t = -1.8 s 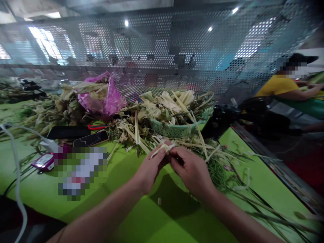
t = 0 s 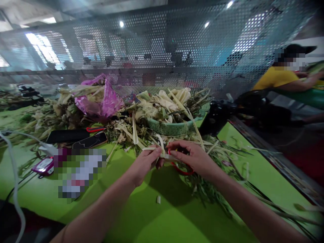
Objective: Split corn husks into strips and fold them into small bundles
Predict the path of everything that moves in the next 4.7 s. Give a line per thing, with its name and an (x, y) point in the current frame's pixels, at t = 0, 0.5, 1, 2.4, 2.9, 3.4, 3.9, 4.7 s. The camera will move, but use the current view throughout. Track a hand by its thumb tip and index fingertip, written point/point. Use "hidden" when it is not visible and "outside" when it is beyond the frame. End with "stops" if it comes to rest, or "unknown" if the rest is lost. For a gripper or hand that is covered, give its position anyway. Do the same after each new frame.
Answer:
pale folded corn husk strip bundle: (163, 153) (173, 160) (162, 151) (168, 165) (172, 163) (164, 152) (162, 148) (157, 148)
left hand: (163, 148)/(164, 158) (175, 160)/(172, 171) (159, 146)/(165, 158) (181, 170)/(180, 174) (175, 158)/(178, 166) (164, 150)/(165, 155) (161, 146)/(162, 150) (159, 145)/(158, 148)
right hand: (171, 151)/(169, 150) (172, 149)/(178, 155) (170, 150)/(176, 159) (170, 159)/(171, 161) (176, 146)/(174, 140) (174, 150)/(176, 152) (166, 157)/(169, 158) (169, 153)/(169, 157)

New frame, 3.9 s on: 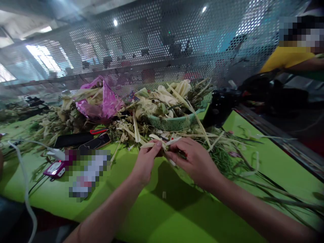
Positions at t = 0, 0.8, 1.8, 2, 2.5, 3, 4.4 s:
left hand: (163, 142)/(164, 146) (160, 141)/(160, 145) (163, 145)/(160, 145) (162, 144)/(162, 144) (165, 146)/(165, 150) (168, 148)/(166, 152) (166, 146)/(165, 148)
right hand: (168, 153)/(171, 154) (171, 149)/(171, 153) (169, 155)/(171, 159) (169, 151)/(168, 154) (172, 143)/(175, 150) (172, 147)/(176, 152) (172, 147)/(177, 154)

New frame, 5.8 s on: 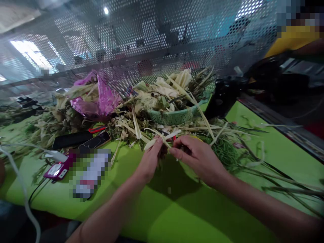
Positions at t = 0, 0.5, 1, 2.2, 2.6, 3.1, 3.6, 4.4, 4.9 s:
pale folded corn husk strip bundle: (162, 140) (164, 141) (163, 142) (163, 141) (166, 145) (169, 148) (170, 150) (173, 154) (167, 144)
left hand: (162, 137)/(165, 147) (161, 137)/(161, 150) (161, 136)/(163, 147) (163, 138)/(165, 146) (171, 145)/(172, 153) (178, 151)/(181, 156) (175, 154)/(177, 163) (189, 160)/(185, 163) (169, 141)/(170, 151)
right hand: (172, 147)/(178, 152) (170, 149)/(176, 157) (171, 150)/(176, 157) (172, 144)/(174, 150) (177, 141)/(178, 148) (172, 146)/(172, 146) (174, 144)/(171, 127) (172, 146)/(171, 148) (177, 139)/(181, 144)

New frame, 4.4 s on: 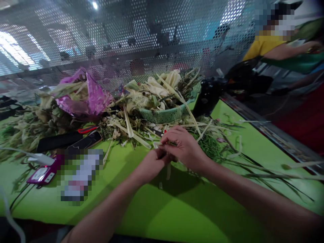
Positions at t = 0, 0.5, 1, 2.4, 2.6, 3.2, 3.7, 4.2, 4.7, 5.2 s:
pale folded corn husk strip bundle: (164, 150) (158, 141) (154, 136) (155, 139) (154, 138) (153, 138) (154, 139) (159, 141) (155, 137) (160, 144)
left hand: (178, 155)/(175, 158) (159, 138)/(161, 147) (152, 134)/(156, 142) (158, 136)/(157, 143) (158, 141)/(156, 142) (157, 137)/(156, 142) (158, 137)/(157, 143) (167, 144)/(166, 143) (157, 139)/(157, 142) (165, 152)/(167, 151)
right hand: (163, 142)/(162, 144) (167, 136)/(171, 141) (160, 142)/(166, 149) (166, 143)/(160, 143) (167, 144)/(160, 145) (166, 150)/(157, 149) (163, 149)/(160, 148) (165, 139)/(166, 140) (164, 145)/(160, 134) (165, 141)/(164, 143)

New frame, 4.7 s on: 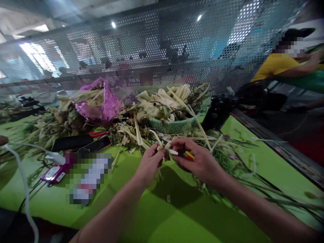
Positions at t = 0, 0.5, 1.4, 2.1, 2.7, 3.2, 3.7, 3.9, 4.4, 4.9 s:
pale folded corn husk strip bundle: (165, 147) (170, 156) (170, 157) (169, 157) (170, 158) (170, 160) (170, 159) (169, 160) (169, 156) (167, 156)
left hand: (168, 150)/(167, 153) (175, 164)/(177, 163) (177, 165)/(176, 162) (178, 162)/(170, 164) (178, 164)/(173, 165) (181, 165)/(178, 165) (181, 163)/(180, 161) (183, 165)/(180, 163) (178, 161)/(175, 161) (177, 157)/(174, 158)
right hand: (174, 157)/(171, 146) (176, 153)/(174, 154) (176, 156)/(175, 156) (177, 154)/(180, 159) (176, 153)/(178, 157) (174, 157)/(175, 161) (178, 155)/(172, 154) (177, 158)/(172, 158) (177, 150)/(175, 150) (172, 160)/(167, 157)

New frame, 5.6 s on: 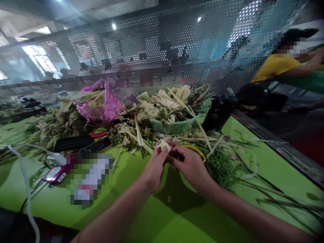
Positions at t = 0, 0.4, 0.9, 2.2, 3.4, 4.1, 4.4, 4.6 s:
pale folded corn husk strip bundle: (165, 146) (163, 147) (162, 145) (174, 158) (180, 166) (180, 164) (182, 166) (179, 158)
left hand: (168, 147)/(172, 142) (168, 148)/(169, 144) (165, 146)/(168, 143) (180, 165)/(178, 167) (186, 171)/(186, 175) (186, 164)/(188, 171) (189, 168)/(186, 177) (183, 162)/(183, 168)
right hand: (167, 155)/(170, 158) (167, 158)/(173, 164) (174, 153)/(179, 153) (178, 148)/(178, 145) (176, 153)/(178, 156) (178, 154)/(178, 158) (176, 155)/(178, 159) (181, 146)/(176, 144)

